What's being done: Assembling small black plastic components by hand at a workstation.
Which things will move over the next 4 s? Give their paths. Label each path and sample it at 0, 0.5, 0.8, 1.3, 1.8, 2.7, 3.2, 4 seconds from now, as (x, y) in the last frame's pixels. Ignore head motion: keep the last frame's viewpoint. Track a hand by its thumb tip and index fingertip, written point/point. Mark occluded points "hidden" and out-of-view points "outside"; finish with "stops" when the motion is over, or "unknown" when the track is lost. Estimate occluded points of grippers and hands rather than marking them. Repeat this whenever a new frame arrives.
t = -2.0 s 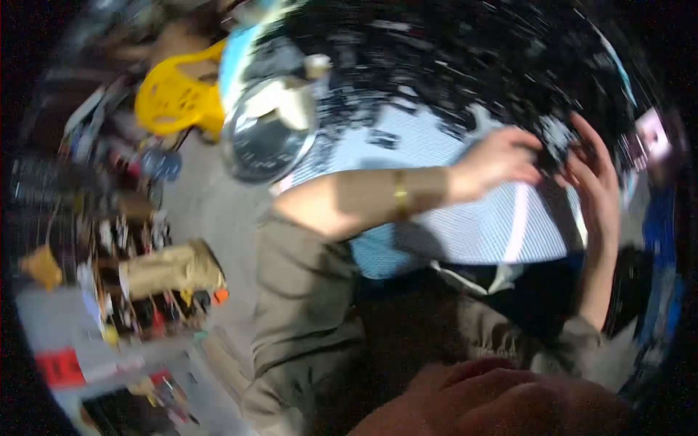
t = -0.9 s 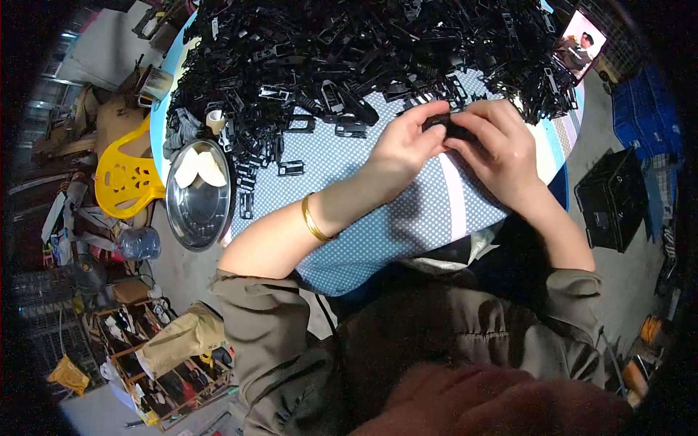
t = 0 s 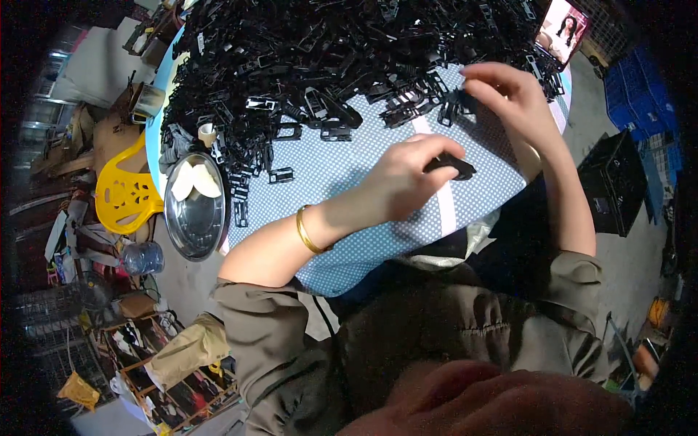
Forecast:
black plastic buckle: (450, 167) (442, 191) stops
black plastic buckle: hidden hidden hidden hidden hidden hidden (388, 106) (419, 112)
small black plastic clip: hidden (448, 76) (446, 135) (450, 138) (451, 134) (449, 112) (441, 122) (447, 120)
left hand: (449, 176)/(457, 154) (391, 99)/(391, 82) (404, 101)/(412, 82) (350, 95)/(360, 69) (367, 115)/(371, 79) (364, 91)/(366, 77) (378, 124)/(374, 104) (400, 96)/(409, 103)
right hand: (470, 88)/(463, 72) (460, 84)/(449, 65) (465, 138)/(448, 122) (462, 148)/(451, 127) (464, 147)/(455, 126) (457, 122)/(451, 100) (454, 133)/(450, 114) (445, 132)/(443, 107)

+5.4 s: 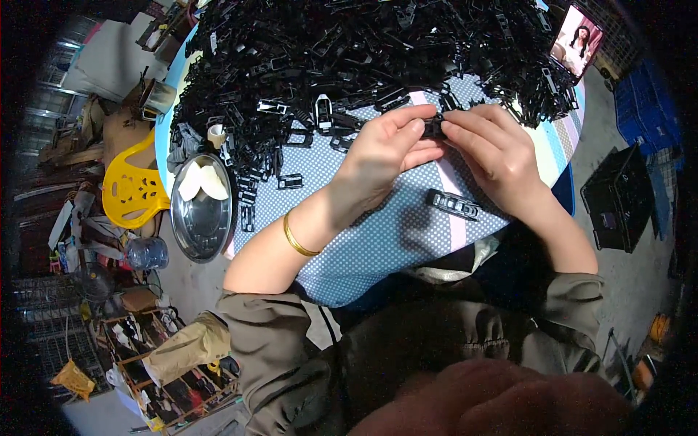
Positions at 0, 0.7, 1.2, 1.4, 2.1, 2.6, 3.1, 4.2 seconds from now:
black plastic buckle: (434, 128) (433, 131) (427, 123) (428, 118) (430, 128) (438, 128) (456, 182) (459, 175)
left hand: (421, 121)/(433, 116) (425, 123)/(441, 113) (420, 117)/(426, 109) (401, 107)/(417, 102) (432, 136)/(436, 108) (429, 127)/(423, 85) (455, 186)/(463, 170) (357, 85)/(368, 67)
right hand: (459, 148)/(450, 125) (452, 150)/(440, 126) (429, 68)/(414, 57) (453, 84)/(443, 67) (450, 131)/(443, 112) (464, 136)/(446, 117) (448, 77)/(453, 47) (487, 105)/(485, 83)

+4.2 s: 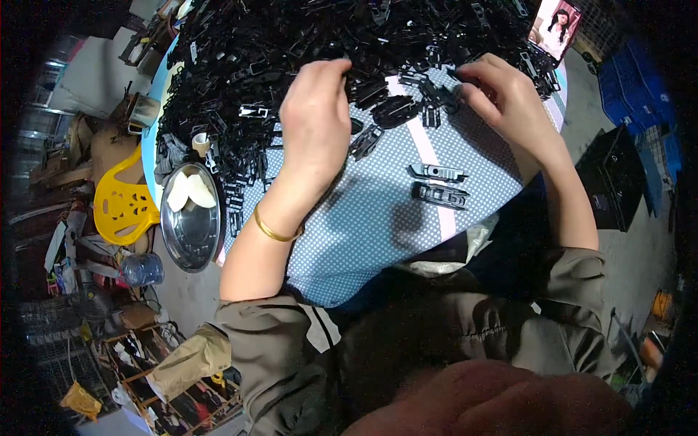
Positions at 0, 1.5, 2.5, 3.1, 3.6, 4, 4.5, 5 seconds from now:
black plastic buckle: hidden (407, 113) (420, 106) (404, 111) (416, 114) (428, 179) stops
left hand: (336, 82)/(346, 63) (410, 119)/(408, 96) (388, 102)/(403, 92) (405, 116)/(403, 94) (415, 120)/(414, 92) (425, 137)/(430, 127) (344, 90)/(346, 71) (367, 87)/(364, 70)
right hand: (468, 93)/(465, 72) (426, 117)/(456, 119) (451, 110)/(433, 82) (435, 137)/(425, 113) (441, 126)/(429, 111) (449, 107)/(447, 88) (467, 97)/(464, 85) (471, 96)/(463, 82)

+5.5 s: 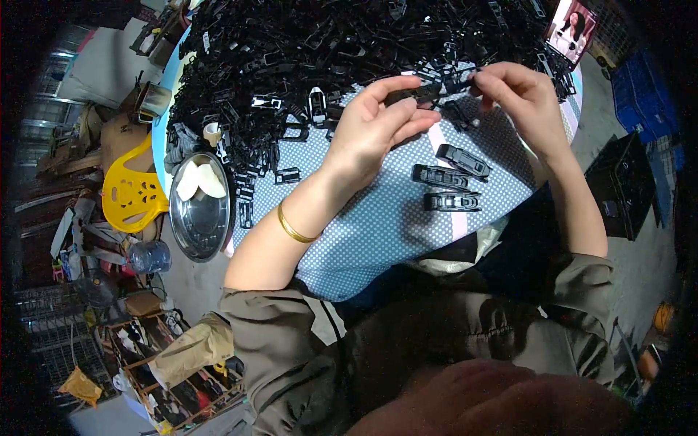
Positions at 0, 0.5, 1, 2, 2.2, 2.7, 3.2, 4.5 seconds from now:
black plastic buckle: (412, 95) (422, 101) (425, 106) (415, 102) (413, 94) (421, 101) (422, 104) (434, 164)
small black plastic clip: (462, 82) (453, 96) hidden hidden hidden hidden hidden hidden
left hand: (412, 107)/(414, 85) (413, 110)/(417, 83) (421, 112)/(418, 84) (410, 101)/(414, 87) (400, 95)/(408, 79) (400, 96)/(413, 84) (406, 102)/(417, 89) (445, 138)/(448, 131)
right hand: (472, 89)/(468, 81) (453, 103)/(456, 103) (451, 108)/(465, 106) (470, 70)/(461, 43) (460, 92)/(450, 60) (448, 116)/(435, 94) (456, 122)/(442, 105) (470, 82)/(467, 54)

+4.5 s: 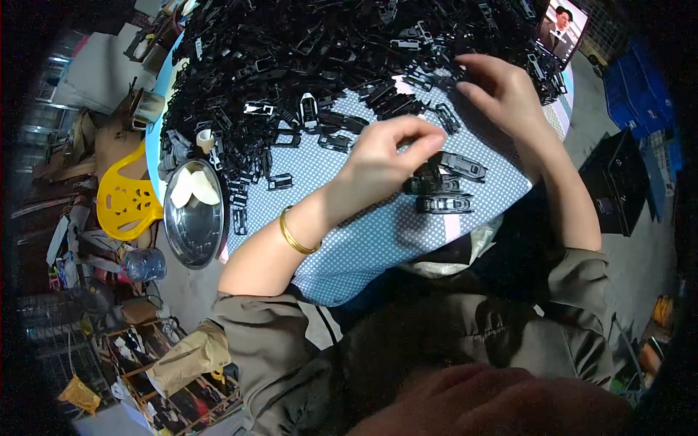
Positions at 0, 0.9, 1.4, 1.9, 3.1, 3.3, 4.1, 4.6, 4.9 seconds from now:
black plastic buckle: hidden (427, 112) (420, 114) (421, 121) (416, 110) (421, 100) (419, 105) (419, 106) (418, 99)
left hand: (434, 142)/(437, 135) (412, 116)/(415, 101) (404, 108)/(416, 97) (415, 120)/(421, 94) (403, 112)/(413, 96) (389, 106)/(404, 90) (402, 114)/(407, 89) (412, 113)/(406, 66) (410, 108)/(411, 68)
right hand: (459, 85)/(455, 57) (448, 129)/(441, 98) (445, 128)/(439, 102) (443, 129)/(429, 99) (439, 71)/(447, 55) (451, 86)/(450, 59) (429, 113)/(426, 97) (435, 120)/(416, 93) (448, 105)/(421, 89)

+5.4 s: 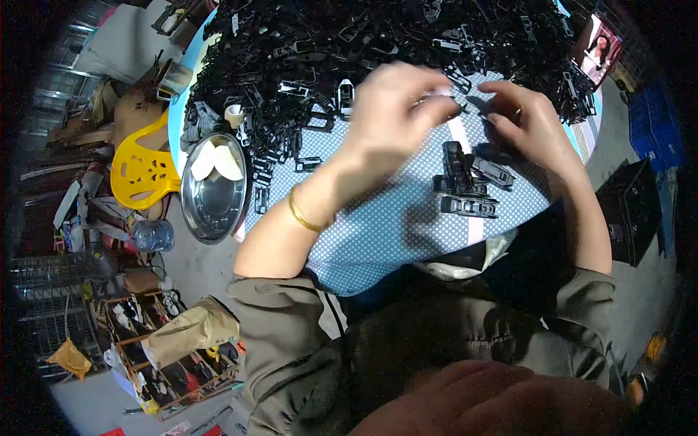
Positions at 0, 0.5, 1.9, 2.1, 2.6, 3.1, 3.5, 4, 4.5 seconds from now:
black plastic buckle: hidden (392, 111) (458, 112) (453, 114) (401, 49) (390, 50) (399, 60) (439, 86) (441, 100)
black plastic lever piece: hidden hidden hidden hidden (437, 110) (438, 112) (460, 93) (469, 86) hidden
left hand: (440, 108)/(441, 87) (385, 117)/(396, 93) (451, 115)/(454, 102) (448, 115)/(456, 101) (379, 49)/(384, 36) (374, 49)/(378, 41) (384, 56)/(389, 49) (409, 80)/(420, 72) (425, 95)/(433, 79)
right hand: (497, 121)/(483, 92) (498, 115)/(491, 95) (494, 131)/(485, 108) (487, 136)/(477, 112) (468, 80)/(459, 48) (448, 127)/(435, 95) (460, 104)/(465, 83) (462, 96)/(456, 71) (461, 114)/(448, 86)

